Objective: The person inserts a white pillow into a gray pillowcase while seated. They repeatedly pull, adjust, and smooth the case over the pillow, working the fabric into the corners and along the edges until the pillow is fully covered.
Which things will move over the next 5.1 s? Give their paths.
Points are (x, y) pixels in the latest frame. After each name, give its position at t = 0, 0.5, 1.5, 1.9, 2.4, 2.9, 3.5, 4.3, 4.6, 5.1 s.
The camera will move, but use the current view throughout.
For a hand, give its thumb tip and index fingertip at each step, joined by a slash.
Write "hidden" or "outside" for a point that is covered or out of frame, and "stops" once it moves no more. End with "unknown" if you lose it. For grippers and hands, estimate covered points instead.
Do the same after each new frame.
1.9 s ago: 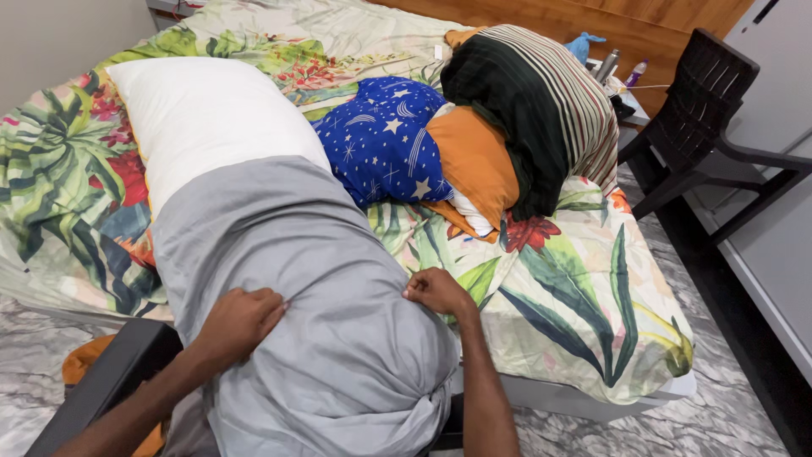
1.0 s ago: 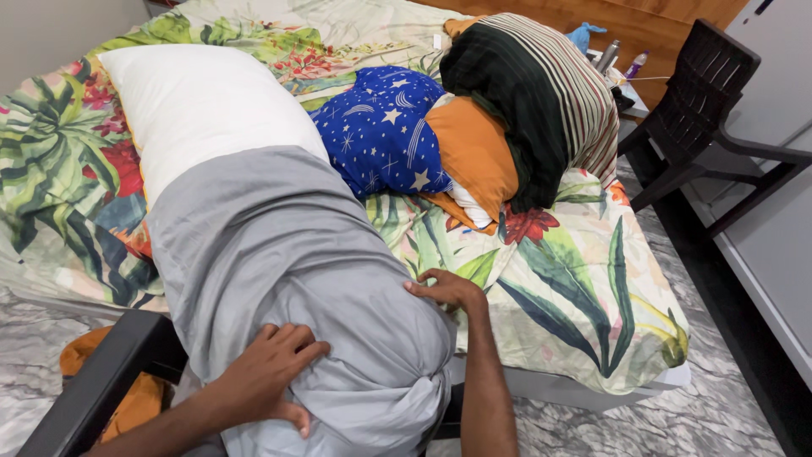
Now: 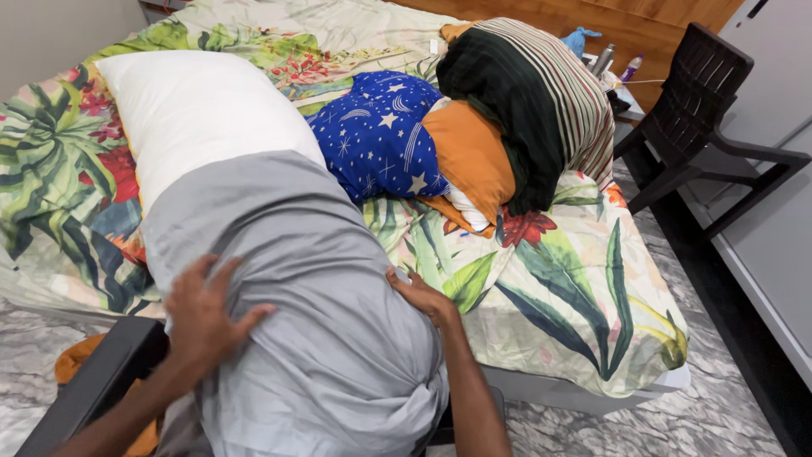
long white pillow: (207, 114) (202, 115) (141, 177) (120, 180) (122, 174) (125, 179) (121, 161) (96, 171) (90, 166) (106, 167)
gray pillowcase: (304, 294) (299, 291) (323, 314) (315, 326) (319, 312) (313, 323) (296, 320) (306, 310) (300, 310) (298, 308)
left hand: (271, 315)/(237, 264) (257, 273)/(230, 258) (254, 313)/(245, 299) (302, 236)/(275, 223) (250, 171)/(236, 179) (190, 286)/(175, 307) (172, 224)/(163, 218) (232, 146)/(220, 149) (228, 164)/(219, 165) (233, 219)/(207, 193)
right hand: (387, 270)/(411, 272) (359, 270)/(362, 246) (293, 437)/(282, 413) (352, 289)/(364, 269) (391, 280)/(410, 269) (381, 286)/(400, 270) (371, 292)/(389, 273) (421, 276)/(438, 274) (432, 285)/(442, 288) (427, 238)/(434, 248)

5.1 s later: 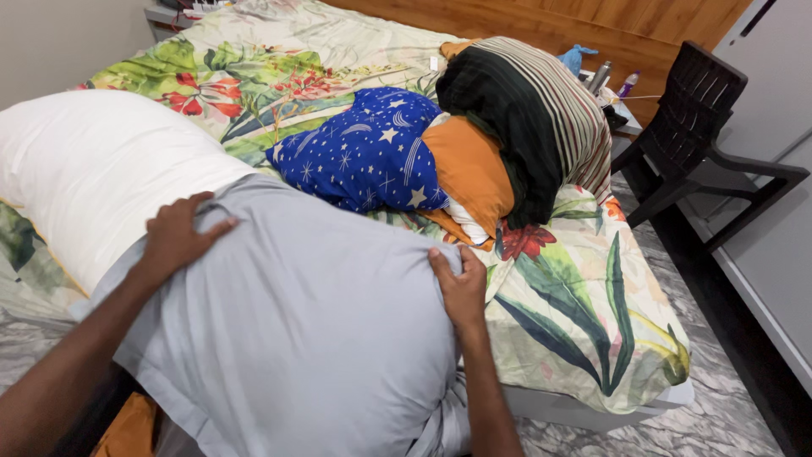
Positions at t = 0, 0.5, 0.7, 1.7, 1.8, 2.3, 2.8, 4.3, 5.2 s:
long white pillow: (108, 171) (98, 175) (104, 173) (74, 153) (74, 157) (80, 160) (85, 163) (86, 156) (78, 153)
gray pillowcase: (298, 317) (305, 327) (309, 325) (280, 295) (285, 283) (317, 283) (326, 280) (317, 282) (295, 286)
left hand: (235, 225)/(209, 199) (234, 202)/(224, 209) (229, 186)/(220, 195) (183, 158)/(175, 168) (184, 161)/(176, 172) (189, 182)/(180, 194) (193, 187)/(185, 198) (184, 244)/(148, 232) (172, 195)/(162, 213)
right hand: (430, 249)/(437, 259) (453, 286)/(461, 300) (449, 330)/(456, 318) (418, 369)/(413, 354) (469, 320)/(471, 298) (596, 297)/(602, 294) (649, 216)/(695, 199) (241, 372)/(248, 370) (322, 314)/(350, 310)

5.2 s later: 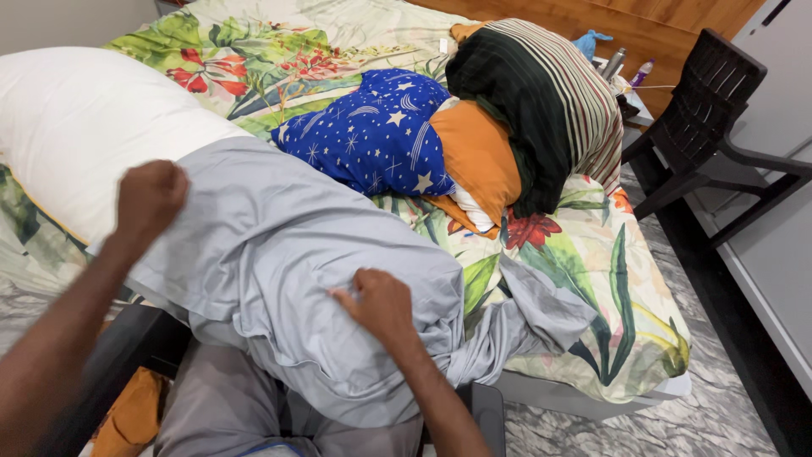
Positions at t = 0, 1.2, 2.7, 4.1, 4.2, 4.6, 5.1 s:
long white pillow: (91, 124) (107, 126) (116, 122) (112, 132) (109, 129) (107, 129) (112, 133)
left hand: (183, 171)/(173, 189) (302, 167)/(303, 167) (363, 212)/(351, 209) (285, 223)/(262, 209) (278, 223)/(262, 229) (228, 186)/(217, 195) (367, 229)/(351, 211)
right hand: (331, 296)/(358, 293) (404, 307)/(436, 294) (470, 259)/(475, 256) (294, 331)/(326, 323) (333, 295)/(354, 286) (347, 287)/(366, 274) (347, 291)/(353, 289)

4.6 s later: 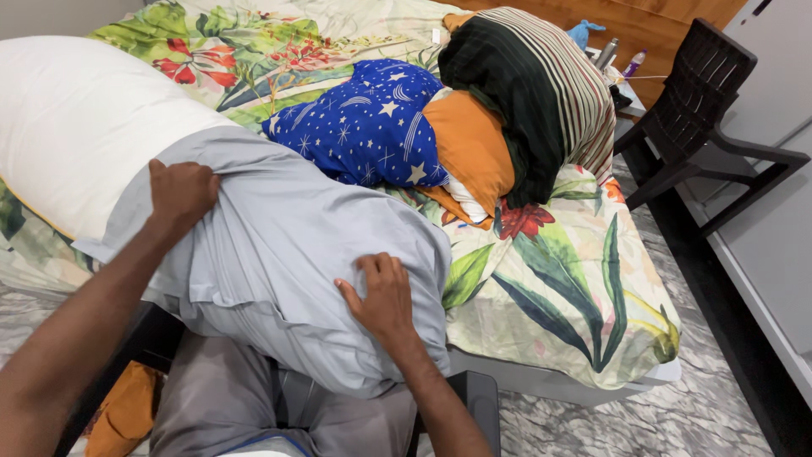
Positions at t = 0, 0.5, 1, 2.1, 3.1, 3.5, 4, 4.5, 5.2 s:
long white pillow: (86, 121) (92, 125) (90, 125) (92, 111) (83, 111) (92, 125) (93, 121) (40, 97) (227, 113)
gray pillowcase: (292, 251) (294, 262) (293, 257) (291, 247) (295, 248) (294, 247) (303, 233) (344, 218) (429, 240)
left hand: (216, 180)/(205, 188) (359, 223)/(343, 205) (320, 185)/(310, 185) (126, 155)/(120, 164) (154, 137)/(150, 135) (146, 249)/(164, 203) (152, 233)/(153, 210) (160, 75)/(161, 67) (331, 180)/(307, 170)
right hand: (339, 282)/(358, 269) (340, 286)/(345, 283) (358, 279)/(376, 258) (296, 348)/(305, 335) (308, 387)/(309, 334) (298, 406)/(278, 324) (328, 302)/(321, 287) (506, 183)/(497, 168) (395, 253)/(421, 221)

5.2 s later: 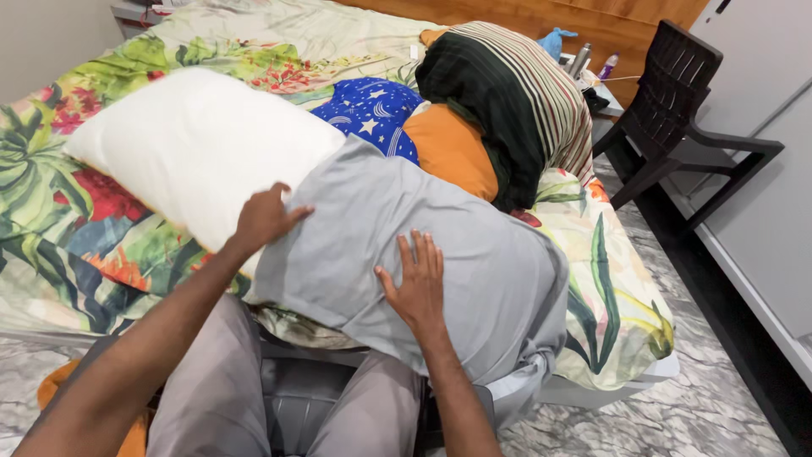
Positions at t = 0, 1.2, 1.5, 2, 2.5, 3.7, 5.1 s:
long white pillow: (203, 146) (206, 154) (182, 147) (195, 146) (191, 145) (185, 144) (194, 143)
gray pillowcase: (412, 254) (406, 253) (401, 253) (404, 243) (397, 240) (383, 245) (395, 254)
left hand: (311, 203)/(288, 195) (338, 177)/(339, 167) (278, 144)/(289, 143) (272, 210)/(236, 193) (243, 251)/(242, 263) (300, 223)/(284, 193) (278, 250)/(255, 217)
right hand: (378, 270)/(402, 236) (370, 290)/(402, 248) (367, 298)/(394, 253) (356, 302)/(383, 254) (360, 299)/(383, 254) (364, 291)/(396, 240) (442, 262)/(481, 242)

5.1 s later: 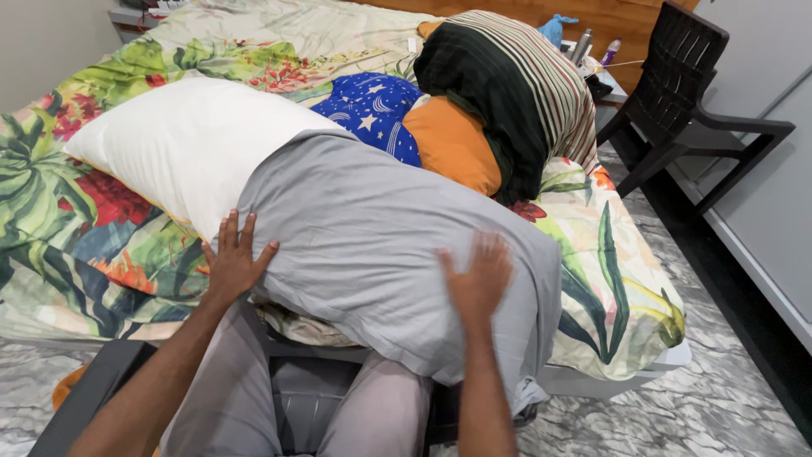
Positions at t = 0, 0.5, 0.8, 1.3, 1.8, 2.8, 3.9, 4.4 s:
long white pillow: (184, 142) (183, 136) (180, 150) (81, 125) (104, 261) (87, 256) (132, 221) (120, 252)
gray pillowcase: (393, 248) (387, 244) (393, 247) (381, 184) (408, 268) (395, 253) (451, 246) (413, 252)
left hand: (275, 248)/(251, 215) (231, 228)/(235, 237) (237, 235)/(248, 243) (205, 94)/(215, 92) (245, 153)/(241, 175) (223, 169)/(210, 175) (277, 141)/(267, 149) (255, 215)/(253, 190)
right hand: (442, 254)/(480, 232) (330, 323)/(353, 257) (372, 309)/(361, 279) (469, 185)/(457, 169) (423, 184)/(420, 181) (250, 276)/(267, 259) (361, 185)/(361, 192) (265, 226)/(265, 227)

